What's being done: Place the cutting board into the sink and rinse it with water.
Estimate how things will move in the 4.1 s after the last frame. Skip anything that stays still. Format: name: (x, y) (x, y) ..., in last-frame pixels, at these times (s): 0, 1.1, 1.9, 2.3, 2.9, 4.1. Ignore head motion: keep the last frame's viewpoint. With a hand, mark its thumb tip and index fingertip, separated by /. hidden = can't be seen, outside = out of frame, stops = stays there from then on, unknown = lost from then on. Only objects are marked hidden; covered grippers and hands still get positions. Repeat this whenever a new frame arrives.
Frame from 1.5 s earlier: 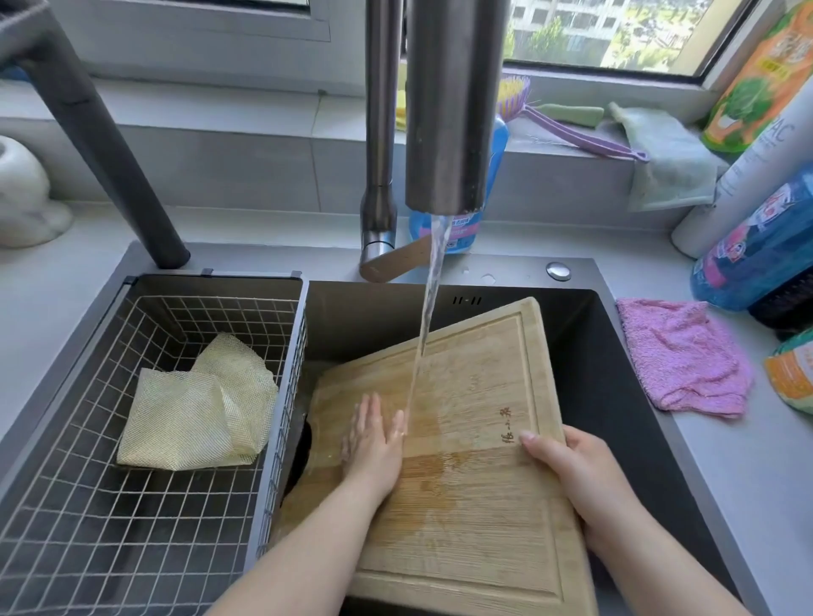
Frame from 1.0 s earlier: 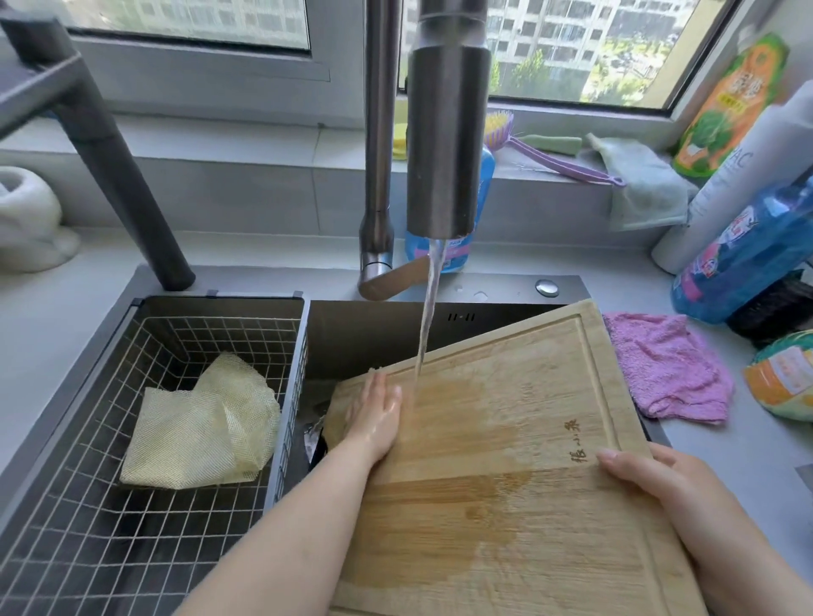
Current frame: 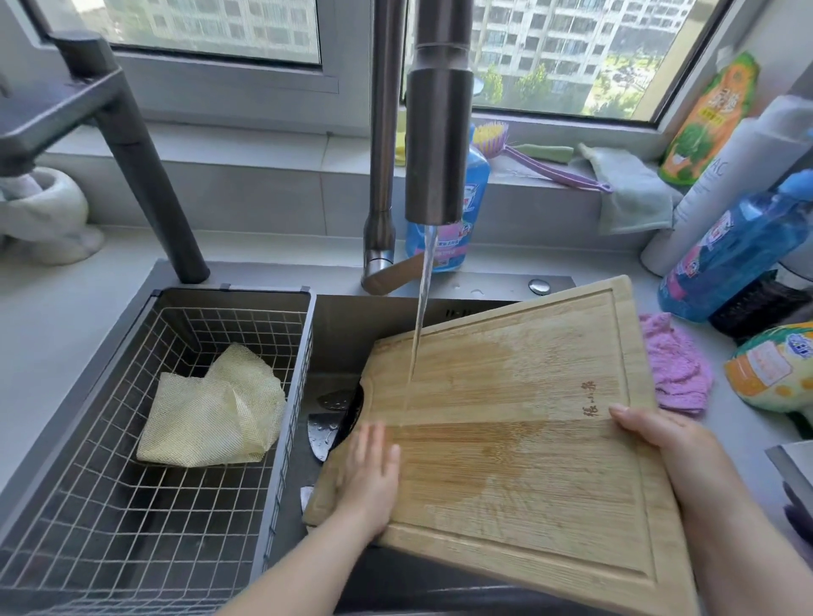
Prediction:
bamboo cutting board: (495, 429) (566, 434) (348, 449) (316, 439) (370, 412) (383, 423)
left hand: (392, 439)/(376, 409) (376, 400)/(344, 399) (181, 415)/(192, 432) (170, 434)/(185, 421) (292, 387)/(313, 368) (289, 403)/(309, 377)

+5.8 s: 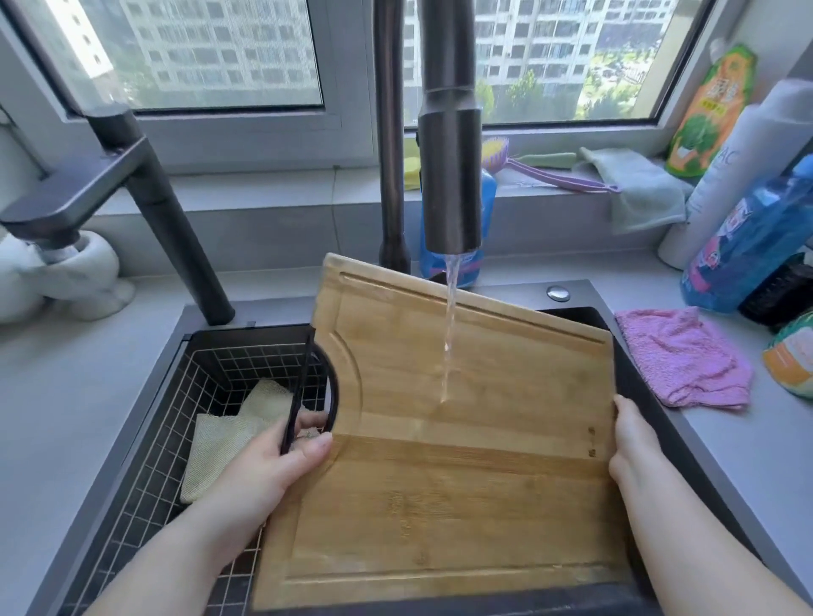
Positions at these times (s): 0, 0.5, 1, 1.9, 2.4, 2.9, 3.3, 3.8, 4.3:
bamboo cutting board: (457, 438) (539, 441) (423, 508) (419, 455) (424, 452) (414, 449) (434, 456) (419, 454) (439, 471)
left hand: (345, 445)/(344, 424) (327, 496)/(340, 502) (222, 496)/(241, 432) (240, 469)/(287, 418) (284, 520)/(328, 461) (302, 524)/(341, 420) (342, 484)/(365, 421) (333, 495)/(360, 422) (333, 500)/(365, 427)

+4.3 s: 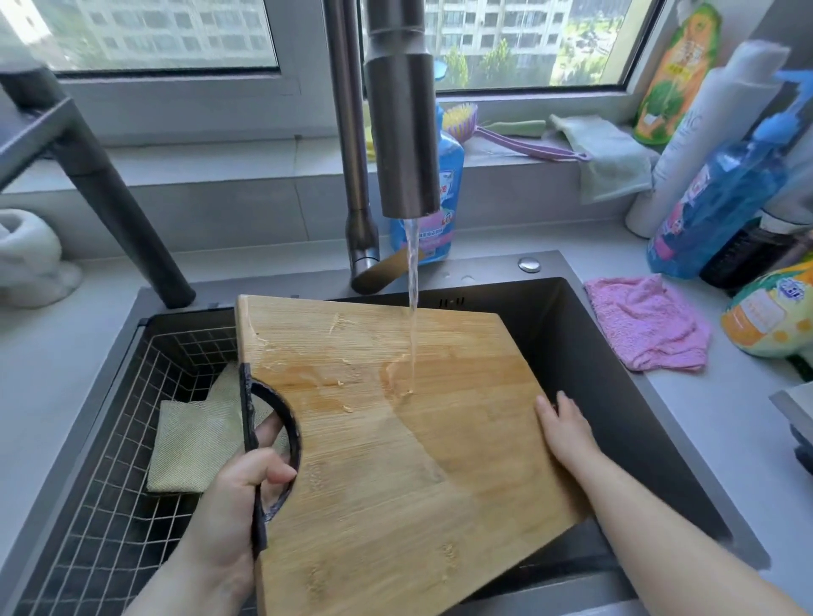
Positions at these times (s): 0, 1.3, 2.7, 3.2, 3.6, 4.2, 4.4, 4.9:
bamboo cutting board: (406, 445) (557, 409) (517, 405) (521, 398) (549, 405) (558, 416) (515, 434) (369, 475)
left hand: (297, 480)/(330, 405) (389, 397)/(367, 392) (490, 411)/(458, 353) (415, 418)/(389, 380) (396, 414)/(366, 387) (341, 423)/(355, 449) (297, 429)/(318, 457) (178, 474)/(200, 495)
right hand: (533, 398)/(551, 393) (691, 349)/(671, 350) (627, 348)/(610, 347) (637, 348)/(624, 348) (673, 358)/(662, 359) unknown

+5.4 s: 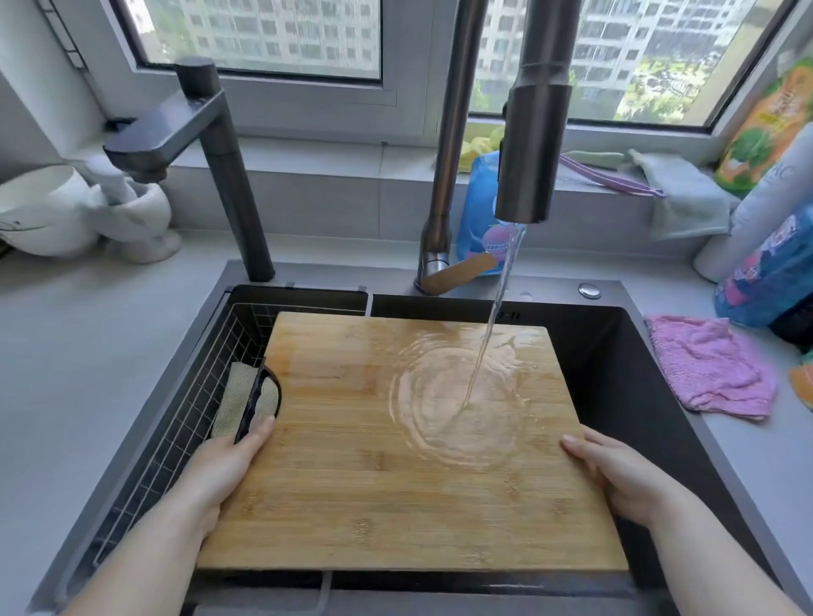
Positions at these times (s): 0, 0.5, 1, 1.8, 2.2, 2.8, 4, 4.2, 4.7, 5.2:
bamboo cutting board: (413, 438) (408, 430) (399, 433) (408, 433) (405, 432) (413, 432) (273, 442) (205, 432) (121, 385) (120, 376)
left hand: (279, 408)/(281, 444) (280, 400)/(253, 433) (285, 397)/(262, 417) (280, 395)/(273, 413) (275, 399)/(286, 423) (280, 401)/(285, 424) (36, 420)/(40, 432) outside outside outside
right hand: (542, 439)/(533, 430) (366, 426)/(392, 373) (460, 379)/(486, 346) (507, 383)/(532, 360) (535, 437)/(563, 406) (545, 414)/(567, 395) (442, 420)/(447, 416) (400, 412)/(405, 397) (302, 360)/(330, 332) (285, 364)/(315, 370)

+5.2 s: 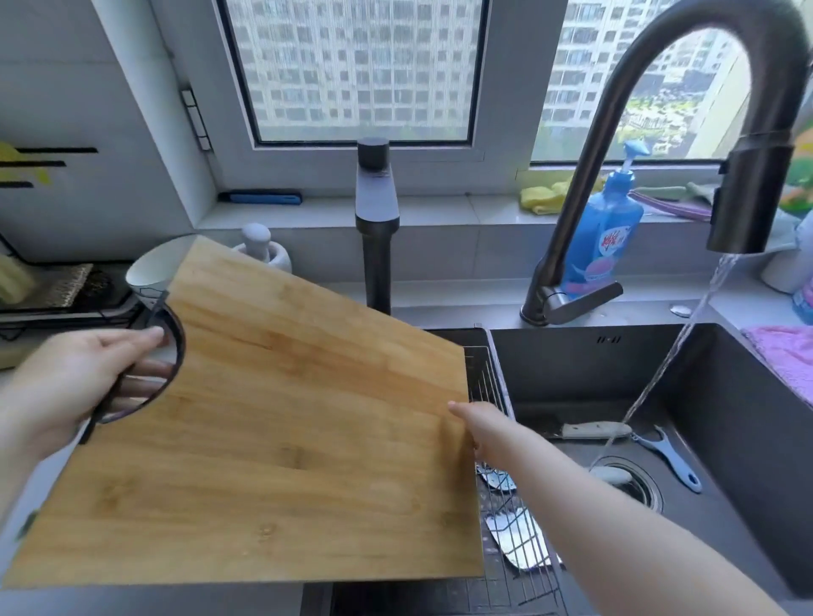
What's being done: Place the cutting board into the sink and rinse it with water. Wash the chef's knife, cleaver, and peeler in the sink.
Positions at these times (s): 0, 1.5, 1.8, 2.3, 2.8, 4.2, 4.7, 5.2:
bamboo cutting board: (292, 425) (340, 454) (344, 450) (360, 438) stops
white-handled steel cleaver: (523, 540) (523, 540) (523, 540) (523, 540) (523, 540) (598, 498) (601, 420) (580, 418)
left hand: (154, 325)/(171, 338) (231, 364)/(234, 372) (237, 360)/(240, 369) (286, 360)/(290, 345) (558, 452)/(533, 411) (541, 471)/(524, 435) (654, 539)/(658, 432) (656, 471)/(656, 402)
right hand: (447, 400)/(459, 405) (493, 421)/(491, 404) (493, 421)/(492, 401) (508, 415)/(502, 405) (669, 503)/(657, 501) (690, 508)/(699, 502) (713, 464)/(701, 447) (682, 459)/(681, 447)

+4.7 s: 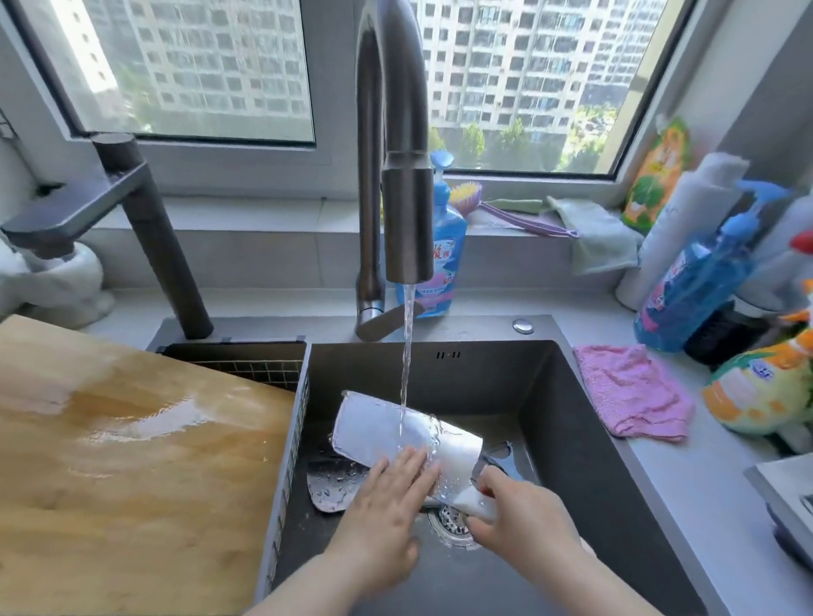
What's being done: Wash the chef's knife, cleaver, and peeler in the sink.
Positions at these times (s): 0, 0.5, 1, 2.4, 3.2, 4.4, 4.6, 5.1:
white-handled steel cleaver: (417, 441) (399, 439) (404, 456) (394, 448) (386, 428) (420, 430) (407, 440) (396, 438)
left hand: (400, 578)/(435, 460) (413, 505)/(427, 429) (373, 464)/(375, 395) (394, 535)/(418, 486) (434, 492)/(430, 531) (380, 492)/(345, 495) (372, 491)/(344, 492) (354, 491)/(316, 503)
right hand: (464, 497)/(466, 477) (440, 491)/(448, 477) (449, 500)/(455, 474) (430, 508)/(438, 490) (405, 544)/(420, 516) (467, 442)/(482, 426) (401, 492)/(399, 430) (374, 489)/(360, 413)

